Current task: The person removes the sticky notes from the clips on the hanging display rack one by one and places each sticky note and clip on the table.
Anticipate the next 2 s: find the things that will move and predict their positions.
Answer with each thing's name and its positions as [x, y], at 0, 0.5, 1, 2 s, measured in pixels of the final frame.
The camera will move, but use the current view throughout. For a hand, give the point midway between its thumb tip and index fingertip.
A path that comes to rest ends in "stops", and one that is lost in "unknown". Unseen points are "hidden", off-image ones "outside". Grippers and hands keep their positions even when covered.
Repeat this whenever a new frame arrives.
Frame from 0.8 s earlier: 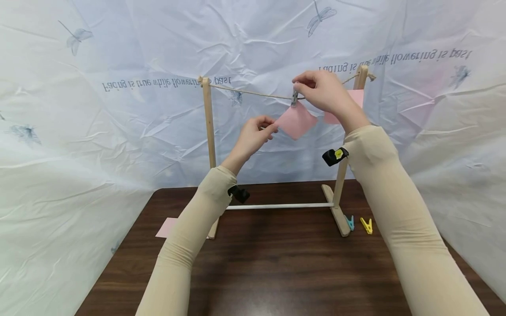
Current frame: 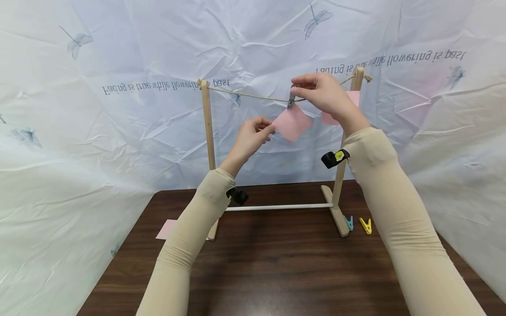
pink sticky note: [292, 123] [289, 123] [283, 126] [241, 153]
gray clothespin: [292, 97] [290, 93] [291, 87] [334, 115]
left hand: [277, 125] [274, 126] [270, 129] [226, 149]
right hand: [293, 83] [294, 77] [295, 71] [340, 102]

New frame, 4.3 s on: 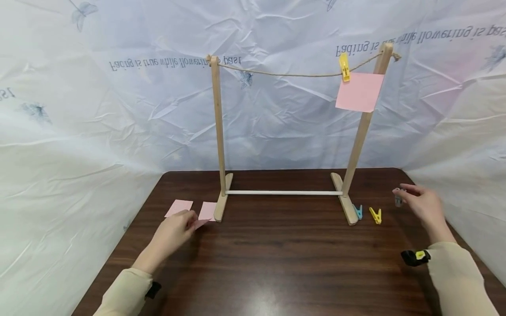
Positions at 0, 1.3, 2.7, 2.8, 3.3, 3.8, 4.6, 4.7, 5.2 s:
pink sticky note: [202, 221] [205, 235] [209, 238] [209, 240] [205, 242] stops
gray clothespin: [398, 198] [396, 216] stops
left hand: [194, 226] [208, 253] [217, 240] [219, 237] [226, 217] [239, 193] [267, 152] [272, 146] [298, 124]
right hand: [404, 188] [401, 210] [403, 204] [405, 200] [411, 183] [417, 164] [420, 118] [420, 112] [423, 89]

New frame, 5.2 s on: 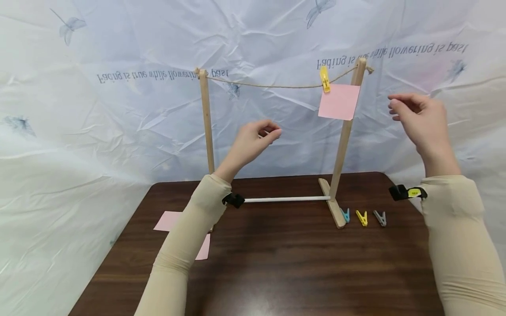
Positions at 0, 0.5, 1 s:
left hand: [284, 131] [309, 123] [324, 117]
right hand: [394, 98] [392, 85] [384, 75]

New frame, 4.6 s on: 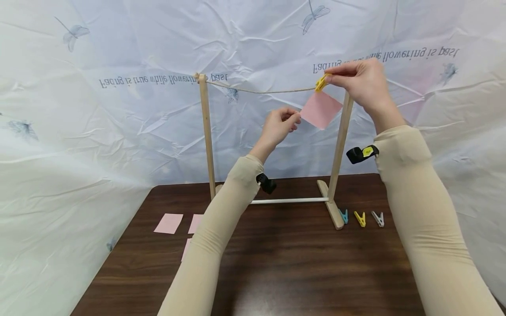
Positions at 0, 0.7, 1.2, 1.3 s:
pink sticky note: [321, 110] [315, 113] [295, 114] [290, 114]
yellow clothespin: [322, 83] [325, 79] [332, 79] [335, 79]
left hand: [303, 115] [296, 117] [277, 117] [272, 116]
right hand: [329, 72] [332, 70] [340, 71] [343, 71]

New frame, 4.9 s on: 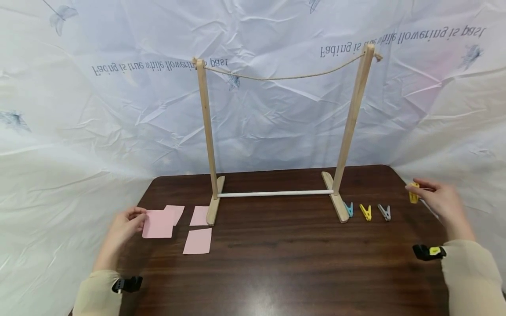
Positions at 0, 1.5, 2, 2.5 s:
pink sticky note: [158, 224] [157, 242] stops
left hand: [144, 216] [149, 237] stops

